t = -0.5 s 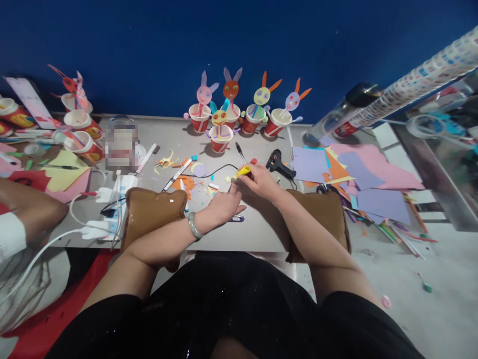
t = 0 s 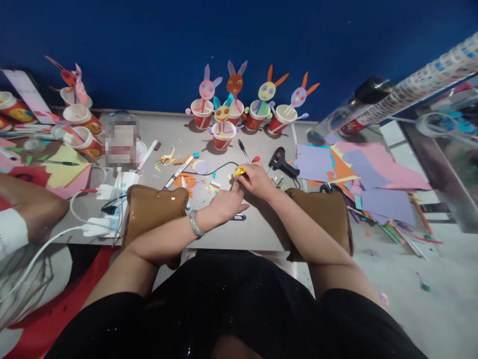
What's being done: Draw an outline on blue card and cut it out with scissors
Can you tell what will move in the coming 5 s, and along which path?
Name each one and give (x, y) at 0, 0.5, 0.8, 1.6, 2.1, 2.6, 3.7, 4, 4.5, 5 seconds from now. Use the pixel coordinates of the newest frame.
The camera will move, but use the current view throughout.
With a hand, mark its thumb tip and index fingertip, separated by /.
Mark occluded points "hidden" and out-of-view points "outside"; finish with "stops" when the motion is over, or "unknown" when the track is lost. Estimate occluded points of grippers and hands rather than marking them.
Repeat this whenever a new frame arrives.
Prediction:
yellow glue stick: (240, 172) (246, 172) (249, 169) (250, 172) (245, 175) (253, 168) (241, 173) (237, 173) (239, 173) (242, 170)
right hand: (236, 175)/(236, 175) (241, 175)/(241, 174) (244, 170)/(245, 167) (245, 174)/(245, 172) (239, 177)/(240, 175) (246, 170)/(248, 169) (234, 176)/(234, 173) (231, 176)/(231, 174) (233, 175)/(234, 172) (235, 174)/(235, 171)

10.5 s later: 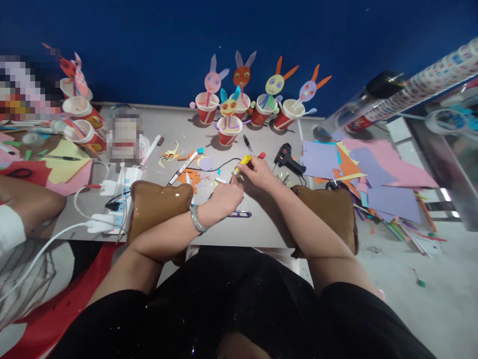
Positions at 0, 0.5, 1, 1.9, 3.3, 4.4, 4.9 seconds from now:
yellow glue stick: (243, 163) (245, 163) (251, 164) (243, 171) (250, 171) (248, 173) (260, 163)
left hand: (240, 192)/(236, 188) (241, 193)/(236, 187) (241, 193)/(236, 188) (241, 193)/(237, 186) (242, 192)/(239, 186) (245, 195)/(242, 189) (247, 199)/(246, 190)
right hand: (237, 164)/(242, 168) (237, 165)/(242, 167) (245, 166)/(240, 156) (239, 172)/(233, 165) (246, 174)/(241, 164) (251, 179)/(240, 169) (255, 166)/(252, 157)

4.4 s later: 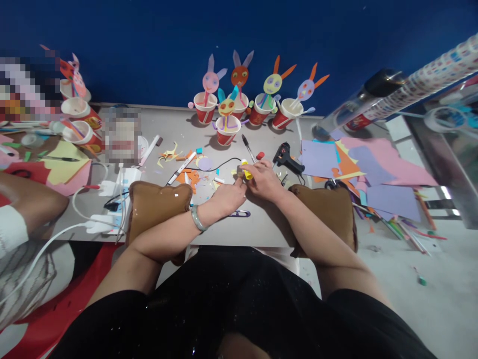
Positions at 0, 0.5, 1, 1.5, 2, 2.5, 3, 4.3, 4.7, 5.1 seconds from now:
yellow glue stick: (246, 173) (258, 162) (254, 166) (245, 170) (262, 157) (243, 165) (251, 158) (245, 166) (252, 160) (252, 167)
right hand: (249, 178)/(239, 169) (253, 165)/(251, 156) (248, 168)/(248, 166) (240, 173)/(240, 171) (260, 152)/(258, 155) (237, 169)/(238, 166) (245, 159)/(246, 157) (240, 168)/(241, 167) (245, 162)/(247, 160) (248, 169)/(249, 168)

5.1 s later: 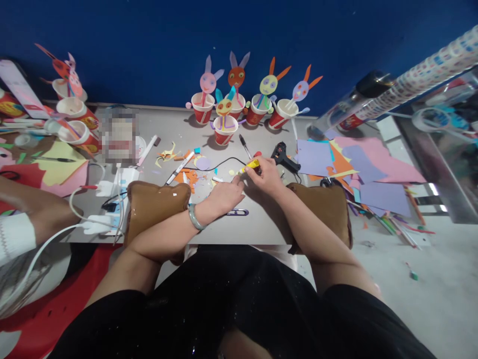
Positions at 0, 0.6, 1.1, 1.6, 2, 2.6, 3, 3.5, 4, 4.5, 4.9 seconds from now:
yellow glue stick: (250, 166) (253, 162) (250, 162) (238, 166) (242, 164) (240, 167) (258, 156) (294, 169) (254, 169) (248, 162) (251, 162)
right hand: (246, 168)/(247, 167) (247, 163)/(250, 161) (244, 164)/(247, 164) (233, 171)/(233, 169) (237, 168)/(237, 165) (236, 169)/(238, 169) (256, 156)/(263, 155) (295, 169)/(286, 170) (250, 172)/(252, 166) (244, 164)/(246, 162) (246, 163)/(247, 162)

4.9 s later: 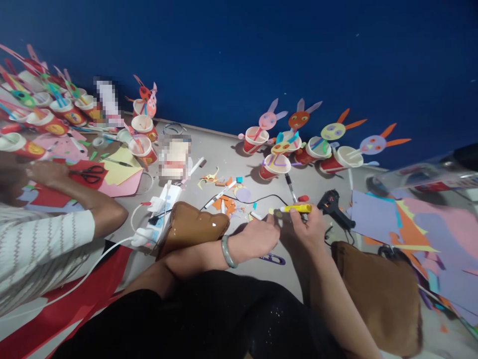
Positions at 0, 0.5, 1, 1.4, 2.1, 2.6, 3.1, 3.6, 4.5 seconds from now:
yellow glue stick: (297, 208) (296, 211) (303, 214) (306, 210) (291, 208) (347, 208) (333, 199) (322, 193) (322, 193)
right hand: (292, 209)/(292, 207) (289, 211)/(291, 210) (296, 212)/(297, 212) (300, 210)/(301, 207) (287, 208)/(289, 206) (334, 204)/(333, 201) unknown

